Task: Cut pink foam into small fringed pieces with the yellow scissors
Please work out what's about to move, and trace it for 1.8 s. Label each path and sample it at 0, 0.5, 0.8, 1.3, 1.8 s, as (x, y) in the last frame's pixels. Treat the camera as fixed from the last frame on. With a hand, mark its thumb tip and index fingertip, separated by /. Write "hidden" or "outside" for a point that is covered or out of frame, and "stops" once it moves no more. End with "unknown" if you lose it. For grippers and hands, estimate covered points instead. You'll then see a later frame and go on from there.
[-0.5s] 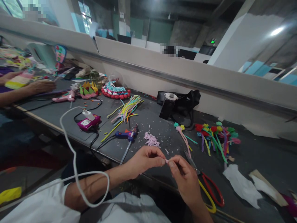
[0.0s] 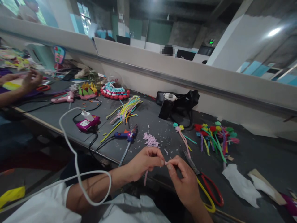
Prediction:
thin pink strip: (165, 164) (167, 166) (171, 165) (169, 179) (170, 186)
left hand: (166, 164)/(163, 163) (166, 166)/(164, 166) (171, 166)/(169, 167) (169, 180)/(167, 181) (171, 186)/(166, 188)
right hand: (170, 165)/(169, 170) (172, 168)/(170, 172) (176, 167)/(174, 169) (175, 182)/(172, 185) (175, 190)/(171, 179)

